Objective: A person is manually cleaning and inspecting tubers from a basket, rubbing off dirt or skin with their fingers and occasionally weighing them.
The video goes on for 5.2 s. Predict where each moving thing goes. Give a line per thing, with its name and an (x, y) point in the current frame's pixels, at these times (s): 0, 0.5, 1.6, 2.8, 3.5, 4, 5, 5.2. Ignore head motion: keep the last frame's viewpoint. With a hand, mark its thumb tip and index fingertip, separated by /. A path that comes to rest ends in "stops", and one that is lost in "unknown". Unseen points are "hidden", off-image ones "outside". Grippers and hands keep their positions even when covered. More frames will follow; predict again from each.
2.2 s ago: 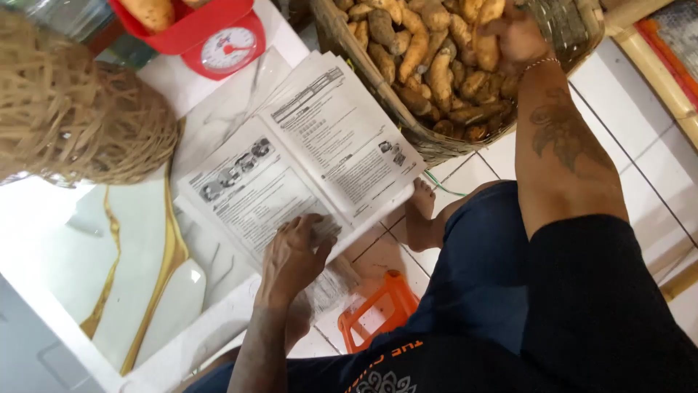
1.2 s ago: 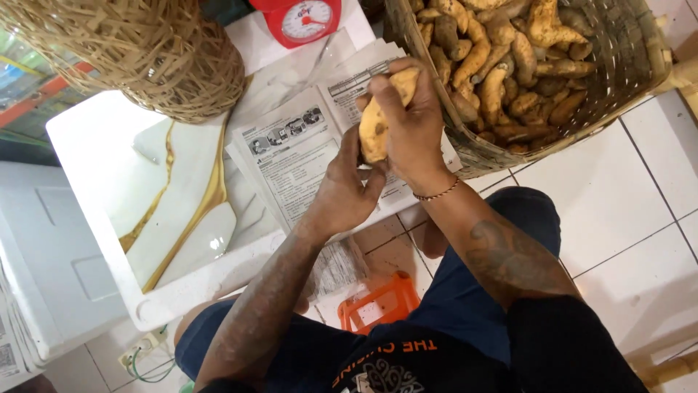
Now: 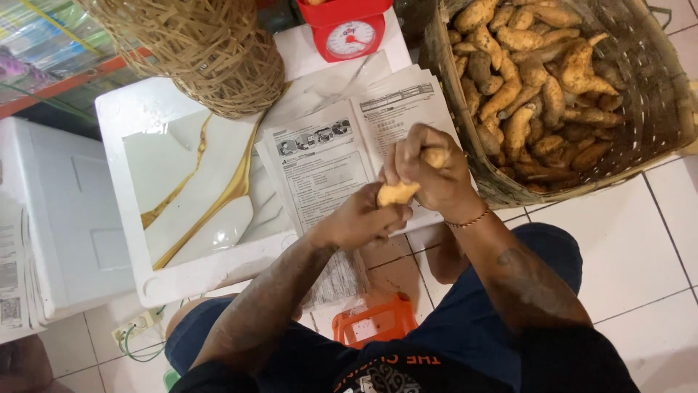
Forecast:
curved yellow-orange sweet potato: (410, 181) (392, 167) (406, 202) (407, 207) (406, 193) stops
left hand: (405, 210)/(401, 198) (411, 198)/(394, 183) (393, 241)/(405, 239) (398, 205)/(414, 213) (400, 209)/(404, 213) (405, 215)/(406, 214) (399, 209)/(402, 219) (392, 206)/(406, 220)
right hand: (398, 167)/(411, 162) (374, 148)/(394, 139) (385, 210)/(378, 202) (472, 140)/(444, 175) (437, 130)/(423, 150) (436, 141)/(424, 162) (426, 143)/(413, 170) (437, 130)/(412, 158)

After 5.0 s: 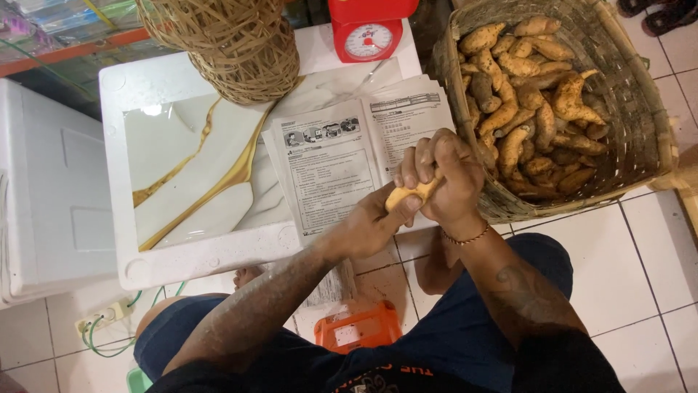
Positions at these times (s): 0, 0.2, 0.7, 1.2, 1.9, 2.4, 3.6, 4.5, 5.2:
curved yellow-orange sweet potato: (417, 191) (419, 192) (411, 182) (400, 168) (403, 169) (404, 190) (400, 190) (394, 168) (387, 184)
left hand: (413, 201)/(412, 214) (407, 197)/(416, 216) (404, 191)/(409, 204) (400, 207)/(388, 183) (403, 210)/(391, 182) (403, 201)/(416, 195) (402, 185)/(407, 201) (377, 163)/(387, 187) (372, 166)/(390, 192)
right hand: (446, 139)/(430, 165) (456, 128)/(429, 154) (434, 125)/(411, 142) (383, 160)/(391, 127) (385, 159)/(388, 137) (426, 135)/(397, 162) (423, 139)/(401, 160) (370, 174)/(391, 128) (398, 141)/(391, 160)

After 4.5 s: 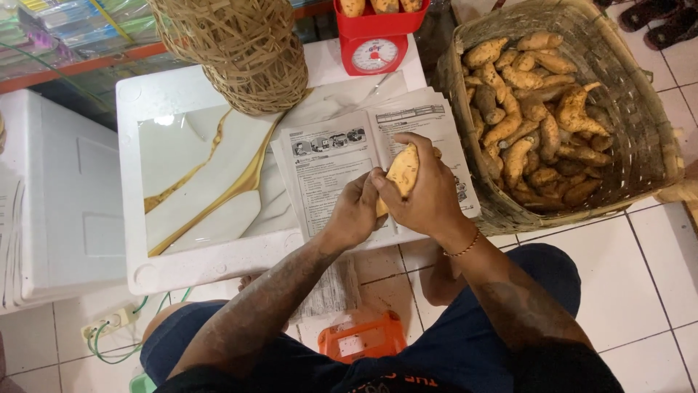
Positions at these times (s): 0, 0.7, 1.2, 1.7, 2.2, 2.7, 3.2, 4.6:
curved yellow-orange sweet potato: (400, 177) (393, 192) (398, 189) (398, 189) (369, 165) (362, 179) (364, 184) (366, 185)
left hand: (384, 171)/(393, 196) (379, 175)/(396, 200) (380, 176)/(392, 204) (392, 179)/(397, 195) (370, 158)/(364, 112) (349, 144)/(357, 148) (341, 140)/(363, 152) (340, 139)/(365, 150)
right hand: (376, 182)/(398, 137) (405, 150)/(397, 169) (387, 179)/(394, 172) (413, 150)/(400, 165) (382, 202)/(360, 180) (361, 213)/(355, 198) (362, 213)/(360, 202) (371, 214)/(366, 204)

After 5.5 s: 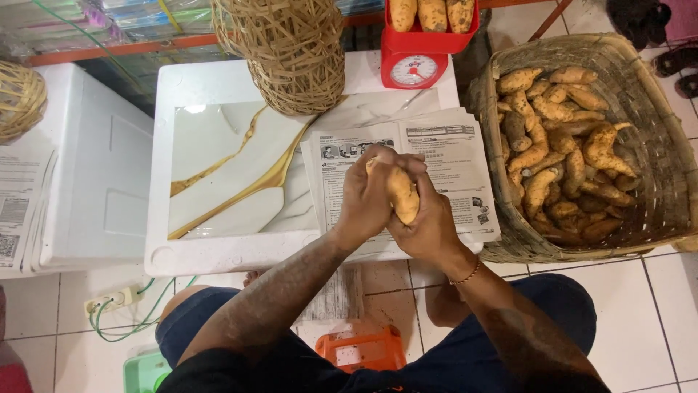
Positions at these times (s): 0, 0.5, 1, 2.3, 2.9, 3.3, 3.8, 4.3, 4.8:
left hand: (389, 154)/(406, 165) (403, 161)/(405, 161) (391, 157)/(401, 163) (397, 171)/(387, 152) (378, 161)/(398, 163) (386, 165)/(394, 164) (374, 158)/(389, 165) (381, 164)/(388, 169) (377, 162)/(388, 162)
right hand: (392, 209)/(400, 181) (391, 211)/(399, 185) (399, 209)/(407, 191) (406, 200)/(414, 182) (406, 202)/(413, 181) (410, 204)/(416, 182) (395, 205)/(407, 184) (406, 181)/(391, 195) (409, 184)/(399, 202)

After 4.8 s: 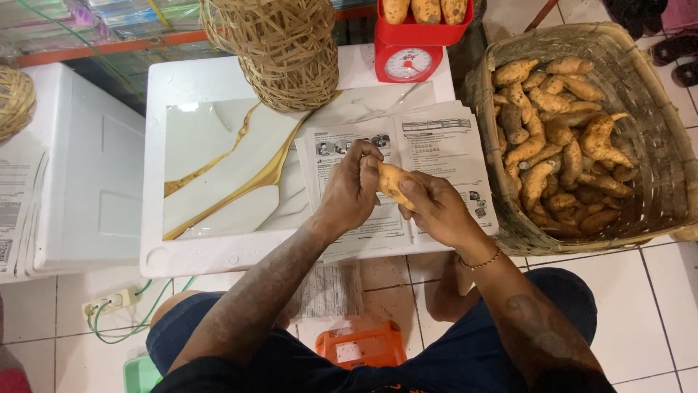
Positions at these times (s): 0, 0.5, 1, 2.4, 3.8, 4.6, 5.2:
curved yellow-orange sweet potato: (394, 182) (384, 168) (389, 186) (388, 184) (393, 151) (412, 1) (418, 7)
left hand: (371, 158)/(382, 158) (396, 172)/(378, 141) (381, 168)/(388, 161) (373, 157)/(385, 142) (352, 159)/(350, 135) (351, 199)/(351, 183) (353, 210)/(353, 192)
right hand: (404, 180)/(394, 198) (394, 192)/(393, 180) (398, 181)/(390, 201) (400, 224)/(376, 196) (396, 177)/(399, 147) (424, 23)/outside (444, 20)/outside

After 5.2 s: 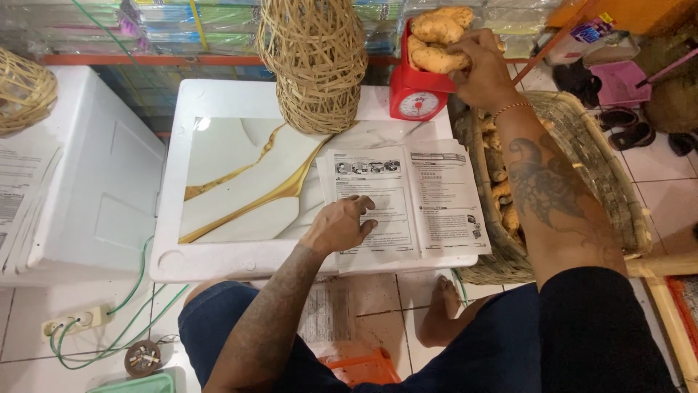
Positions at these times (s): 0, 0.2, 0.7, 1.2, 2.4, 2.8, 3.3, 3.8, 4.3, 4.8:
long sweet potato with a grey blunt end: (501, 193) (501, 193) (501, 193) (501, 193) (501, 193) (539, 186) (567, 181) (591, 158) (511, 174) (495, 176)
left hand: (373, 222)/(371, 207) (373, 223)/(370, 207) (377, 229)/(371, 213) (373, 240)/(374, 227) (384, 267)/(389, 228) (386, 268)/(391, 229) (390, 268)/(391, 232) (436, 259)/(432, 228) (457, 208)/(447, 177) (456, 198)/(448, 188)
right hand: (457, 73)/(450, 51) (462, 74)/(455, 56) (498, 54)/(496, 54) (511, 188)/(513, 177) (544, 221)/(546, 226) (502, 222)/(514, 227) (529, 206)/(532, 207) (556, 147)/(560, 154) (457, 158)/(455, 152) (461, 176)/(467, 148)

